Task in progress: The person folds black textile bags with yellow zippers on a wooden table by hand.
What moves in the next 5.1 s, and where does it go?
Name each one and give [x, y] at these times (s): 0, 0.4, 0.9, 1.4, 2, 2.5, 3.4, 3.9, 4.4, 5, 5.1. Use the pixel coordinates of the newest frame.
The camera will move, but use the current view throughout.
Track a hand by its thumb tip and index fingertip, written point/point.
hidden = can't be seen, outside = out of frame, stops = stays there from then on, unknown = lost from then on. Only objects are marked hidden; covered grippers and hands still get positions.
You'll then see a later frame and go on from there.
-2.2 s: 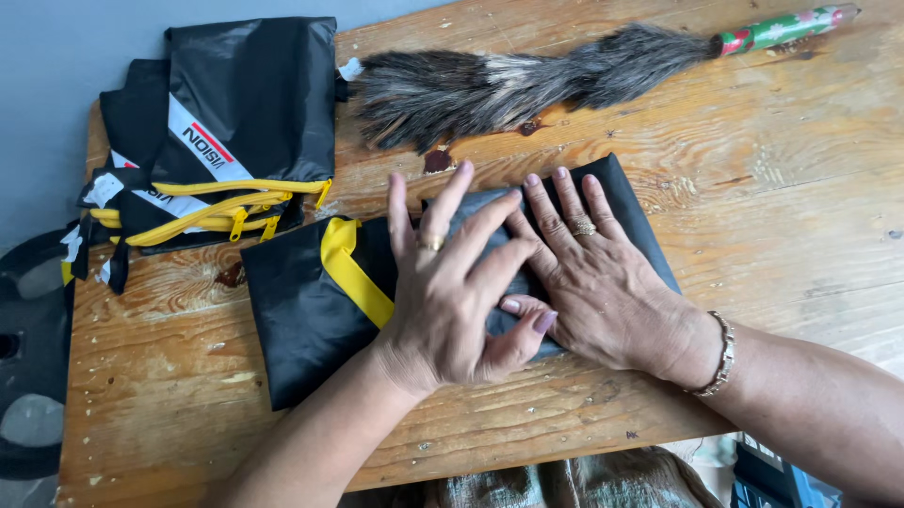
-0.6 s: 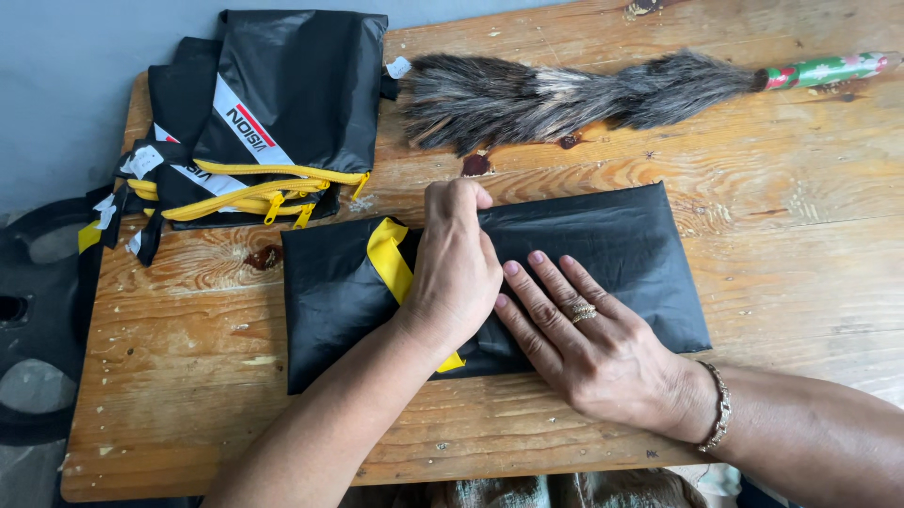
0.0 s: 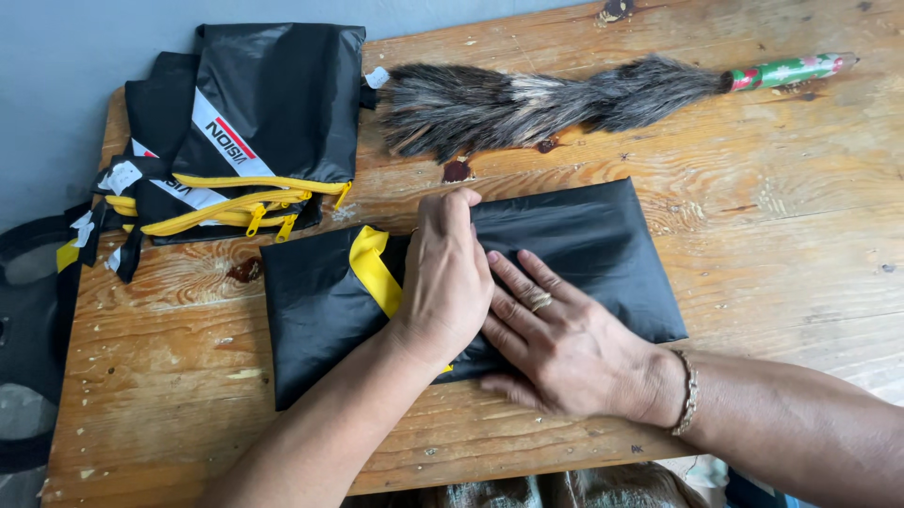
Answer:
left hand: [465, 235]/[481, 201] [560, 330]/[566, 226] [568, 305]/[522, 205] [579, 316]/[506, 204] [579, 317]/[505, 202] [560, 307]/[500, 209] [579, 321]/[501, 207] [576, 321]/[494, 211] [570, 311]/[491, 209] stops
right hand: [479, 384]/[471, 303] [518, 353]/[480, 315] [603, 286]/[575, 243] [567, 250]/[596, 164] [555, 246]/[605, 151] [523, 300]/[544, 196] [587, 169]/[584, 173] [575, 209]/[594, 141] [545, 252]/[582, 164] [618, 175]/[622, 144] [623, 170]/[609, 155]

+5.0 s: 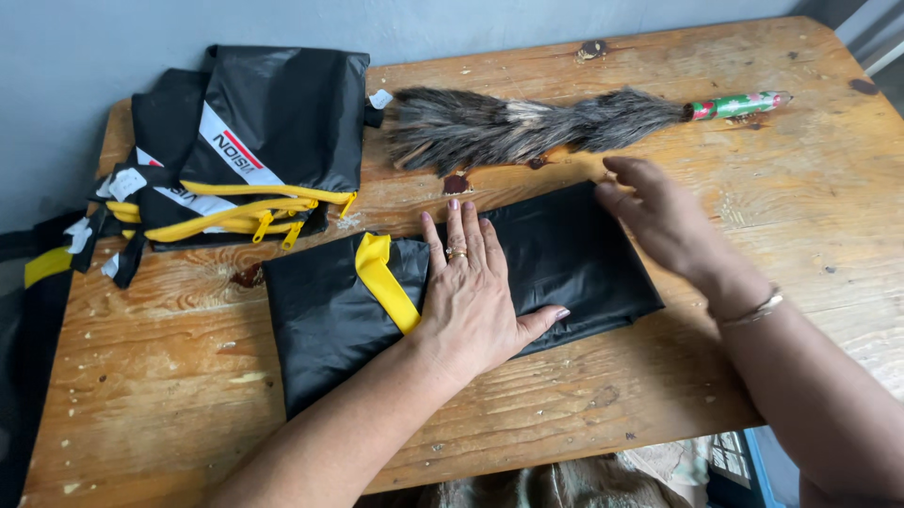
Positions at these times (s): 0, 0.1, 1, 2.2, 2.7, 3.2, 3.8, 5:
black folded fabric with yellow stripe: [460, 291] [458, 290] [461, 292] [468, 293] [465, 288] [498, 255] [504, 257] [512, 263]
left hand: [566, 310]/[486, 218] [566, 310]/[486, 215] [568, 316]/[493, 216] [555, 297]/[537, 226] [464, 263]/[432, 220] [457, 268]/[479, 214] [490, 277]/[498, 239] [513, 296]/[508, 231]
right hand: [601, 189]/[603, 163] [606, 184]/[593, 172] [599, 174]/[621, 200] [540, 258]/[536, 237] [488, 389]/[479, 278] [545, 298]/[526, 249] [544, 309]/[530, 269] [515, 313]/[534, 316]

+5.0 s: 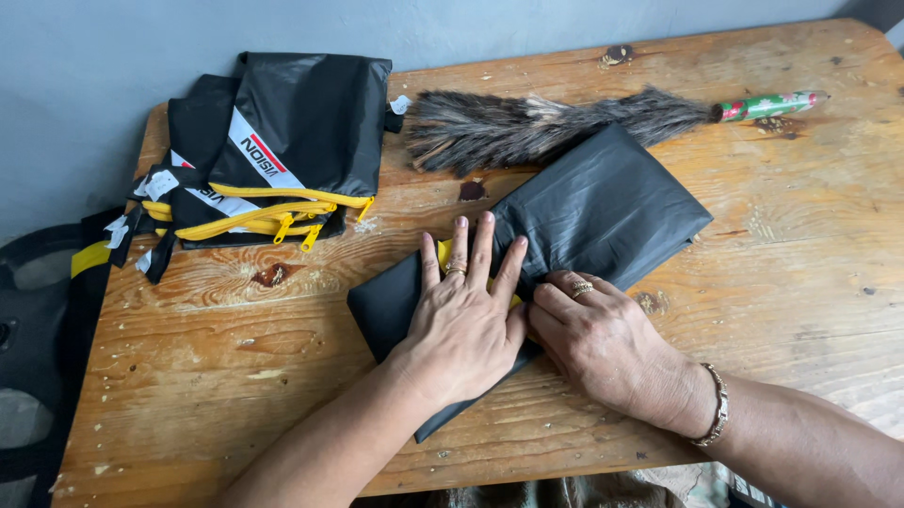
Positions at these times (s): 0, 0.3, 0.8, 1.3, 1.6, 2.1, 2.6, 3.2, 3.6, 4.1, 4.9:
black folded fabric with yellow stripe: [525, 272] [525, 273] [524, 272] [531, 264] [537, 253] [524, 257] [505, 284] [479, 304] [490, 298] [503, 276] [524, 276]
left hand: [526, 306]/[523, 240] [527, 310]/[517, 247] [543, 302]/[516, 246] [546, 302]/[516, 252] [546, 310]/[510, 254] [537, 318]/[504, 245] [512, 285]/[468, 186] [441, 267]/[439, 254] [436, 231]/[426, 252] [442, 273]/[453, 251] [445, 217]/[453, 204]
right hand: [527, 324]/[546, 327] [551, 292]/[557, 290] [650, 192]/[690, 177] [674, 181]/[690, 184] [712, 178]/[683, 176] [547, 307]/[548, 266] [562, 310]/[562, 310] [533, 340]/[523, 267] [554, 312]/[515, 275] [565, 300]/[532, 266] [541, 340]/[480, 319]

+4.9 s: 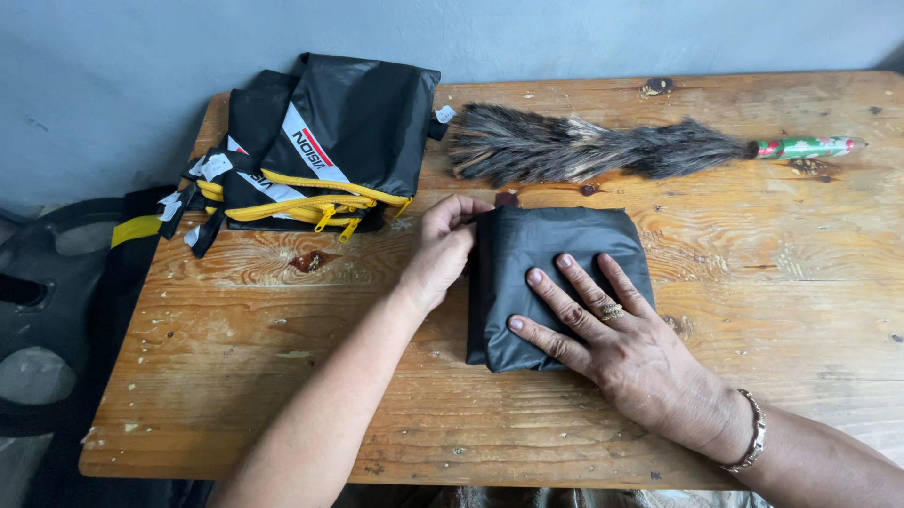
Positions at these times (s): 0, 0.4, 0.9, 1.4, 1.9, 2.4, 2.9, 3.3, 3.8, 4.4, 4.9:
black folded fabric with yellow stripe: [557, 288] [559, 281] [560, 282] [568, 285] [567, 276] [593, 245] [618, 262] [605, 293] [626, 265] [605, 274] [600, 274]
left hand: [482, 225]/[491, 213] [579, 277]/[561, 208] [559, 275]/[537, 213] [529, 258]/[500, 201] [544, 255]/[453, 204] [559, 289]/[516, 211] [580, 317]/[536, 212] [553, 318]/[507, 219] [583, 317]/[549, 227] [568, 292]/[547, 207] [561, 316]/[527, 213]
right hand: [569, 351]/[513, 323] [575, 346]/[530, 309] [592, 321]/[588, 230] [555, 328]/[562, 244] [608, 264]/[658, 201] [634, 278]/[689, 183] [674, 302]/[703, 246] [649, 288]/[685, 271] [721, 283]/[723, 259] [672, 285]/[702, 249] [619, 314]/[680, 301]

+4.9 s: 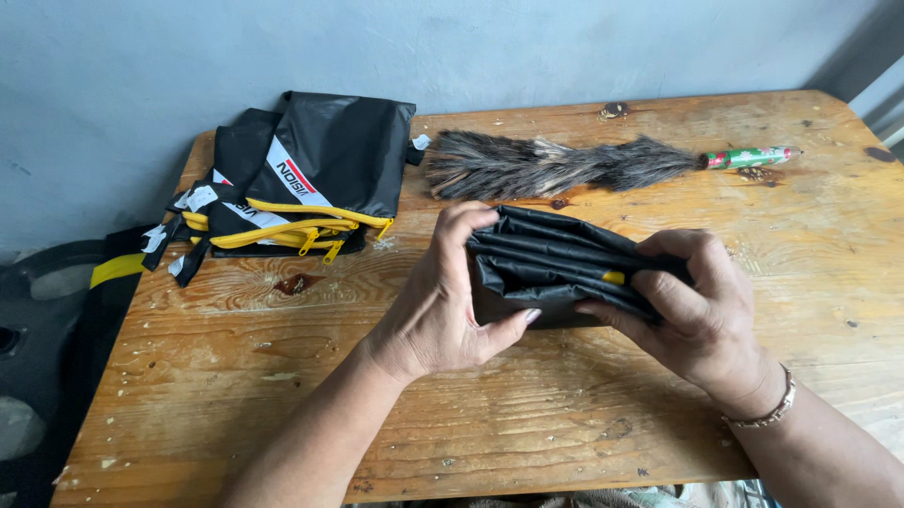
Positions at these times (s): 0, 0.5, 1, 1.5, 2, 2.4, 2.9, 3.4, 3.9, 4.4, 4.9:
black folded fabric with yellow stripe: [565, 270] [573, 274] [567, 276] [580, 261] [563, 280] [568, 282] [561, 305] [576, 278] [583, 341] [556, 347] [549, 348]
left hand: [532, 311]/[492, 215] [537, 314]/[497, 255] [532, 296]/[496, 258] [548, 310]/[508, 234] [507, 319]/[533, 246] [514, 319]/[555, 254] [519, 305]/[549, 277] [515, 319]/[516, 249] [510, 272]/[517, 244] [492, 251]/[493, 259] [488, 253]/[477, 270]
right hand: [588, 309]/[641, 292] [598, 312]/[647, 275] [630, 266]/[656, 267] [672, 236]/[688, 253] [606, 364]/[661, 308] [606, 345]/[652, 346] [580, 365]/[572, 293] [610, 313]/[613, 245] [652, 297]/[644, 247] [591, 244]/[596, 214] [539, 357]/[535, 267]

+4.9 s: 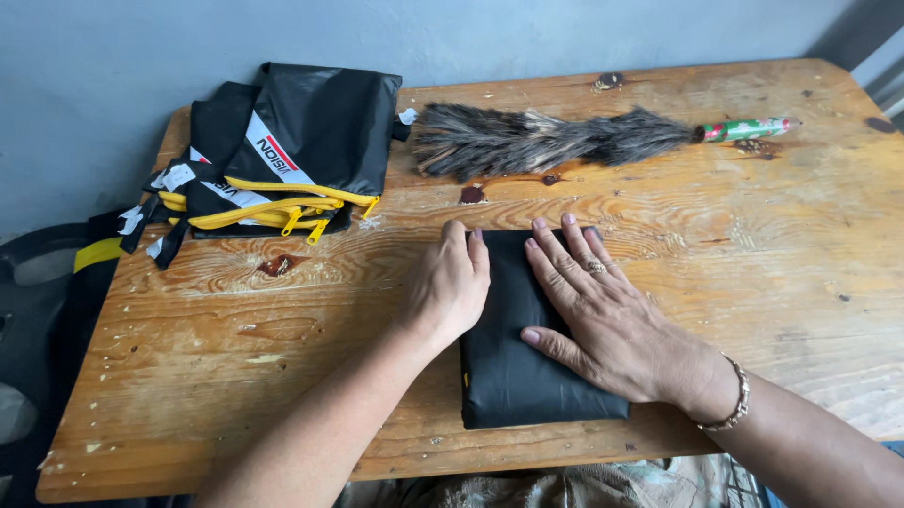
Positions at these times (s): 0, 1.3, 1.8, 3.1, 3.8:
black folded fabric with yellow stripe: [540, 327] [535, 314] [537, 302] [611, 233] [559, 205]
left hand: [477, 232]/[467, 250] [560, 219]/[503, 218] [540, 222]/[484, 219] [578, 215]/[554, 180] [516, 217]/[475, 153]
right hand: [529, 337]/[525, 245] [522, 312]/[522, 217] [553, 290]/[576, 191] [646, 278]/[665, 160] [648, 179]/[649, 164]

